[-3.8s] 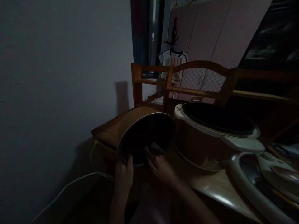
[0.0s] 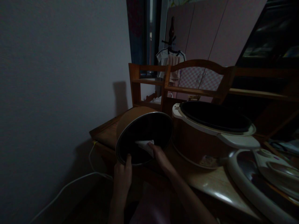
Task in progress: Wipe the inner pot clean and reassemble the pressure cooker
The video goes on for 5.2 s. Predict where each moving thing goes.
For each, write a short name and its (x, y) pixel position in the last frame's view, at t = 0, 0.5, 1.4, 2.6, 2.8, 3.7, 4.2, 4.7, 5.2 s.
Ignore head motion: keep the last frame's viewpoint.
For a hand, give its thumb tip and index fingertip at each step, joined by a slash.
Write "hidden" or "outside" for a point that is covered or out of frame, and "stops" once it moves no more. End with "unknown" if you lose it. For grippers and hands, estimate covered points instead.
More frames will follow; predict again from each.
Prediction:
white paper wipe: (146, 146) (140, 152) (141, 153) (141, 154) (141, 154) (142, 155) (145, 154) (153, 130) (137, 146)
right hand: (149, 143)/(144, 147) (140, 156)/(136, 164) (133, 164)/(133, 153) (133, 172)/(135, 152) (134, 172)/(136, 152) (133, 174)/(137, 153) (134, 171)/(142, 150) (142, 140)/(153, 126) (131, 153)/(130, 147)

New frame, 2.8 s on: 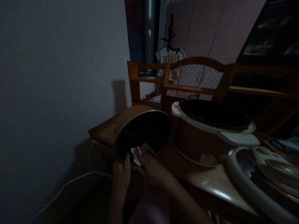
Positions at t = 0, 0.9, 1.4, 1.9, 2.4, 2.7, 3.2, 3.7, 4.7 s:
white paper wipe: (141, 152) (142, 153) (145, 153) (152, 129) (136, 145) (139, 147) (150, 148) (150, 148) (134, 156)
right hand: (133, 171)/(135, 151) (132, 173)/(137, 152) (134, 170)/(141, 149) (142, 139)/(153, 125) (130, 152)/(129, 146) (137, 158)/(133, 153) (144, 158)/(144, 147) (145, 158)/(144, 148) (130, 174)/(128, 154)

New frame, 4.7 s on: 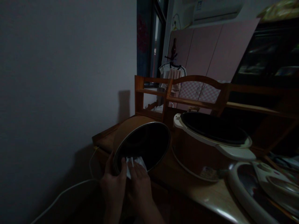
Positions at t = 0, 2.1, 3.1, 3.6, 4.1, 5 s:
white paper wipe: (135, 165) (139, 171) (141, 158) (144, 166) (142, 163) (143, 163)
left hand: (124, 158)/(116, 153) (118, 164)/(115, 155) unknown
right hand: (130, 185)/(129, 162) (140, 186)/(136, 166) (137, 178)/(139, 155) (144, 179)/(142, 161) (140, 185)/(140, 158) (145, 193)/(142, 163)

